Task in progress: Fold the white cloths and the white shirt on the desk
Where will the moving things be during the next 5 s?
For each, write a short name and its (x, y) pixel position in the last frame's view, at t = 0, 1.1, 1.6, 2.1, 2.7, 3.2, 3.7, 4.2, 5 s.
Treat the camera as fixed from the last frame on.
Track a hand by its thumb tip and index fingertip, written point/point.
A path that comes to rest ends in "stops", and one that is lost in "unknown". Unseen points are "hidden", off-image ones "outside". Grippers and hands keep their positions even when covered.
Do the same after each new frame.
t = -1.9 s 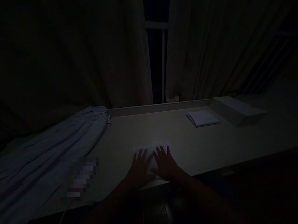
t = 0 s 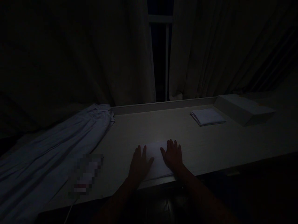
folded white cloth: (156, 161) (156, 161) (156, 161) (156, 161) (158, 167) (158, 172) (160, 162) (159, 161) (158, 160)
right hand: (163, 148)/(169, 140) (161, 155)/(162, 148) (151, 166)/(151, 152) (160, 169)/(160, 154) (181, 181)/(171, 172) (189, 182)/(177, 172) (174, 145)/(175, 144) (170, 154)/(170, 145) unknown

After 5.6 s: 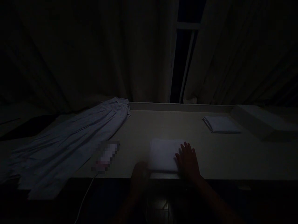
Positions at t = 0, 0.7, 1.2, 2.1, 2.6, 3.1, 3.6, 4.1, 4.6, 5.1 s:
left hand: (149, 169)/(148, 165) (153, 167)/(149, 168) (150, 163)/(149, 167) (153, 164)/(151, 170) (152, 169)/(150, 171) (174, 162)/(171, 151) (171, 162)/(165, 149) (168, 154)/(162, 145) stops
right hand: (176, 155)/(181, 146) (155, 167)/(156, 155) (189, 172)/(192, 161) (195, 172)/(192, 162) (197, 174)/(192, 164) (178, 161)/(180, 152) (173, 161)/(175, 150) (170, 153)/(170, 145) (177, 151)/(178, 142) (169, 163)/(172, 151)

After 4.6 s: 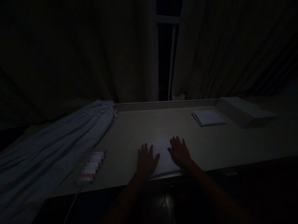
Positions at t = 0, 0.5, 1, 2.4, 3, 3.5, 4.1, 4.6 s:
left hand: (158, 155)/(152, 146) (157, 155)/(152, 146) (170, 169)/(170, 156) (155, 176)/(148, 161) (136, 161)/(132, 155) (153, 178)/(149, 171) (165, 177)/(163, 183) (141, 155)/(131, 156)
right hand: (168, 150)/(169, 141) (160, 164)/(163, 151) (174, 161)/(174, 151) (141, 153)/(139, 146) (174, 155)/(176, 154) (175, 155)/(177, 152) (185, 152)/(187, 150) (179, 161)/(181, 160)

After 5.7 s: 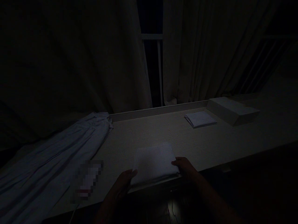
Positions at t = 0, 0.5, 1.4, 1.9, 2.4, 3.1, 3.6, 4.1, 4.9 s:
left hand: (140, 170)/(139, 174) (142, 172)/(140, 173) (140, 172)/(138, 172) (142, 175)/(138, 170) (138, 173)/(137, 172) (150, 168)/(145, 157) (149, 168)/(142, 159) (157, 161)/(150, 151) (134, 178)/(124, 175)
right hand: (172, 163)/(171, 163) (176, 170)/(176, 155) (179, 170)/(175, 163) (180, 164)/(176, 160) (169, 157)/(171, 162) (156, 165)/(159, 152) (152, 153)/(156, 144) (155, 151)/(156, 144) (166, 152)/(170, 157)

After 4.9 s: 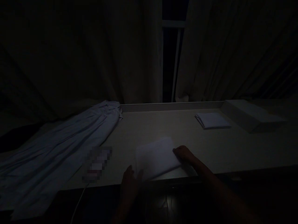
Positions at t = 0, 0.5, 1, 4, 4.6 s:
folded white cloth: (156, 158) (164, 163) (170, 173) (224, 130) (221, 131)
left hand: (141, 169)/(131, 164) (148, 168)/(142, 173) (154, 177)/(154, 181) (218, 143)/(215, 134) (161, 171)/(161, 160)
right hand: (174, 149)/(177, 154) (179, 157)/(182, 161) (187, 167)/(185, 167) unknown

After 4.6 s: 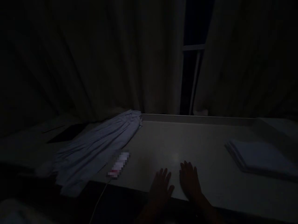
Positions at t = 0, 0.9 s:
left hand: (172, 187)/(173, 174) (107, 178)/(110, 174)

